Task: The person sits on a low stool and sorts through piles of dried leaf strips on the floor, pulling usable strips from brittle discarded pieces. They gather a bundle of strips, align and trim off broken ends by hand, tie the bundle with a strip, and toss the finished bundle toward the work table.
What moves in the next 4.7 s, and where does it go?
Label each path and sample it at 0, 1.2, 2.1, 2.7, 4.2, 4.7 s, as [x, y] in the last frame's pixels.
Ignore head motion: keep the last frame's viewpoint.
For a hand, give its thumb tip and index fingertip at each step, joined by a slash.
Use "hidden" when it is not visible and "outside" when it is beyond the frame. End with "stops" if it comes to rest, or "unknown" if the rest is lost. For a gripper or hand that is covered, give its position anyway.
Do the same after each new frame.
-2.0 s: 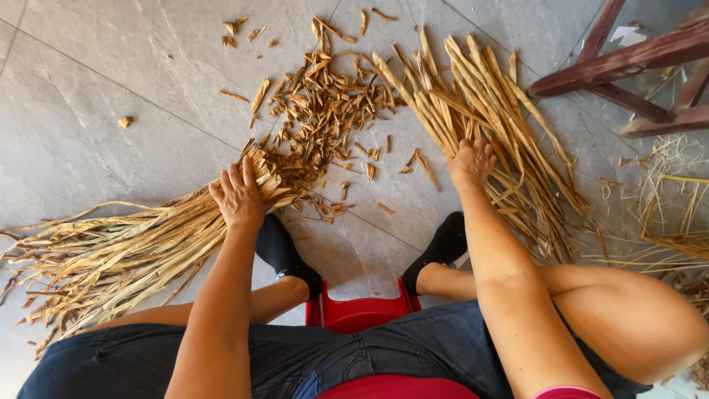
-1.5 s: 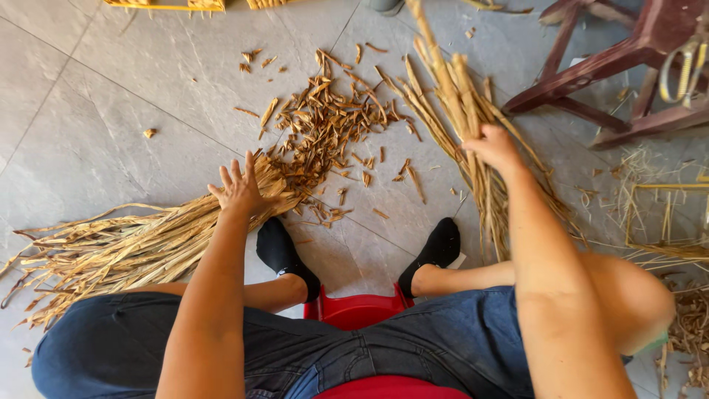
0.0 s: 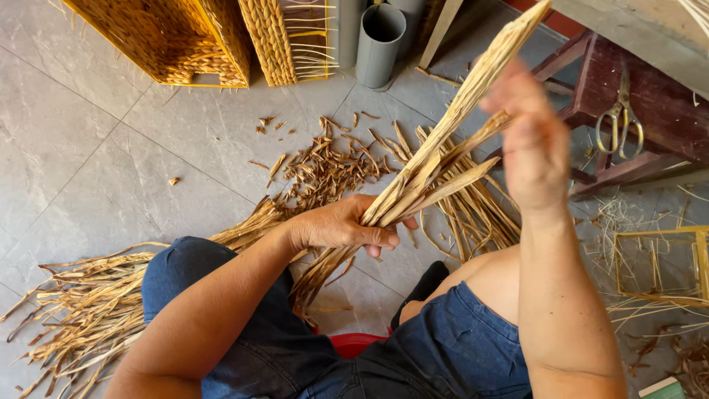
bundle of dried leaf strips: [397, 197] [383, 214] [376, 212] [369, 193] [281, 174] [190, 226]
single thin dried leaf strip: hidden hidden hidden hidden [444, 117] [398, 203]
left hand: [393, 245]/[413, 227] [413, 235]/[432, 211] [405, 216]/[425, 206] [395, 177]/[411, 178] [252, 99]/[261, 121] unknown
right hand: [514, 124]/[484, 81] [494, 137]/[456, 101] [440, 173]/[443, 160] [436, 147]/[427, 134] [449, 132]/[449, 130] [402, 213]/[398, 191]

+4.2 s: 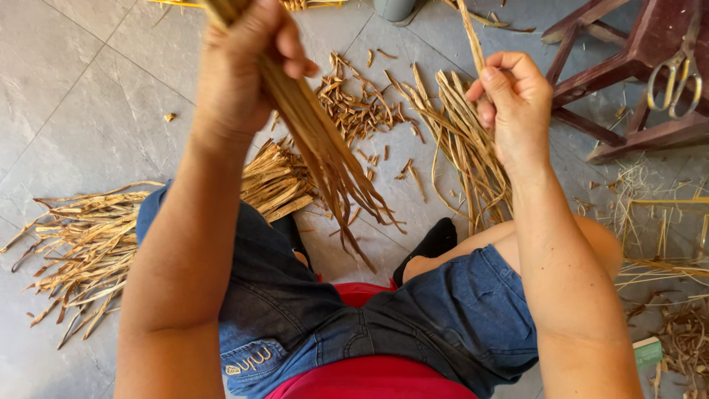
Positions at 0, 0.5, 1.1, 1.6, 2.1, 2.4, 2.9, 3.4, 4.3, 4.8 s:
bundle of dried leaf strips: [294, 105] [190, 162] [112, 204] [183, 197] hidden hidden hidden hidden hidden hidden
single thin dried leaf strip: [476, 55] [411, 154] [415, 155] [415, 155] [415, 155] [415, 155] [413, 163] [356, 162] stops
right hand: [487, 69]/[487, 67] [418, 163]/[415, 139] [417, 169]/[409, 150] [439, 177]/[434, 159] [457, 163]/[466, 150] [451, 148]/[459, 145] [416, 171]/[420, 169] [413, 150]/[426, 141] [445, 164]/[483, 140] [449, 162]/[464, 153]

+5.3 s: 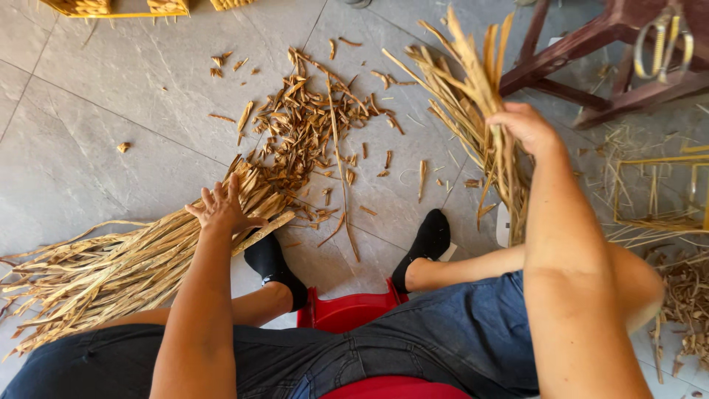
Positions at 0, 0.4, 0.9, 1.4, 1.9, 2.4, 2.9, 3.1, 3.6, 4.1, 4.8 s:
bundle of dried leaf strips: [496, 122] [562, 96] [412, 121] [353, 157] [345, 146] [360, 147] [361, 160] [348, 146] [348, 154] [350, 169] [351, 149]
left hand: [267, 226]/[233, 173] [317, 165]/[300, 126] [440, 152]/[420, 102] [382, 172]/[393, 152] [368, 147]/[382, 124] [388, 162]/[397, 127] [394, 175]/[408, 142] [371, 165]/[391, 134] [366, 174]/[388, 150] [374, 186]/[395, 162] [383, 164]/[387, 142]
right hand: [491, 115]/[485, 113] [559, 79]/[550, 77] [403, 157]/[420, 126] [399, 174]/[357, 135] [408, 113]/[401, 85] [389, 131]/[397, 113] [484, 74]/[492, 52] [421, 100]/[418, 85] [367, 172]/[364, 151] [432, 104]/[432, 97] [502, 99]/[431, 34]

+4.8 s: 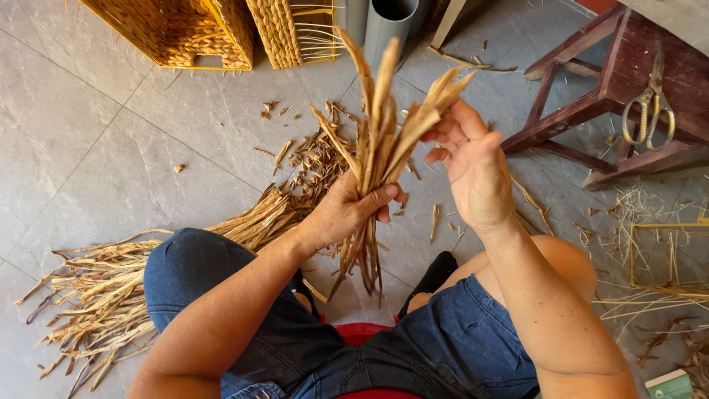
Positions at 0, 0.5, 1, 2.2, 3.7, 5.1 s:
bundle of dried leaf strips: [371, 177] [391, 184] [398, 207] [340, 196] [322, 155] [375, 199]
left hand: [396, 191]/[401, 176] [407, 207]/[391, 176] [411, 230]/[409, 204] [347, 238]/[360, 223] [341, 150]/[354, 141] [399, 217]/[399, 208]
right hand: [486, 141]/[440, 94] [389, 170]/[407, 109] [461, 133]/[427, 122] [434, 148]/[408, 159] [442, 131]/[430, 139] [434, 144]/[412, 118]

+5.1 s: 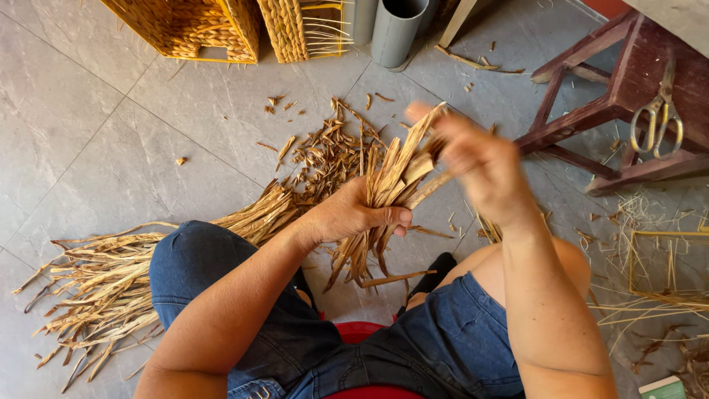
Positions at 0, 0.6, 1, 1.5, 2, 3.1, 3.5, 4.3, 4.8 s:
bundle of dried leaf strips: [382, 199] [382, 201] [374, 194] [379, 195] [384, 203] [340, 165] [195, 158] [67, 273] [184, 248]
left hand: [406, 219]/[406, 210] [407, 219]/[406, 207] [404, 206]/[407, 194] [404, 212]/[405, 198] [409, 223]/[407, 209] [316, 118]/[337, 127] [30, 126]/[69, 128] [179, 208]/[167, 196] [261, 216]/[258, 204]
right hand: [448, 148]/[425, 121] [429, 148]/[427, 107] [409, 173]/[413, 156] [418, 160]/[425, 156] [424, 180]/[412, 109] [345, 232]/[341, 207] [348, 227]/[339, 206] [381, 222]/[370, 203] [412, 232]/[403, 213]

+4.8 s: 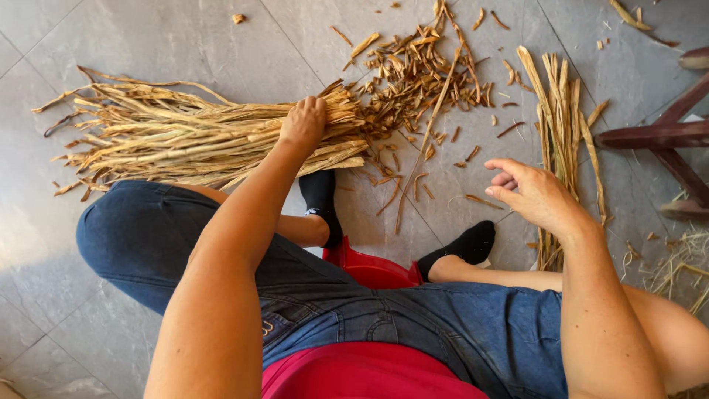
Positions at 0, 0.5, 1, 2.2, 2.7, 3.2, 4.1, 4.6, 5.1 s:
small bundle of dried leaf strips: hidden hidden [573, 164] [607, 145] [465, 119] [459, 84] [463, 77] [477, 94] [500, 158]
left hand: [316, 115]/[317, 100] [337, 168]/[332, 100] [337, 168]/[330, 103] [427, 128]/[411, 93] [495, 108]/[499, 106] [502, 71]/[492, 102] [503, 76]/[507, 86] [517, 66]/[530, 60] [508, 196]/[495, 181]
right hand: [491, 193]/[487, 168] [523, 191]/[539, 174] [551, 160]/[612, 153] [595, 154]/[596, 152] [477, 196]/[490, 173] [489, 144]/[502, 125] [508, 129]/[504, 124] [480, 172]/[479, 159] outside

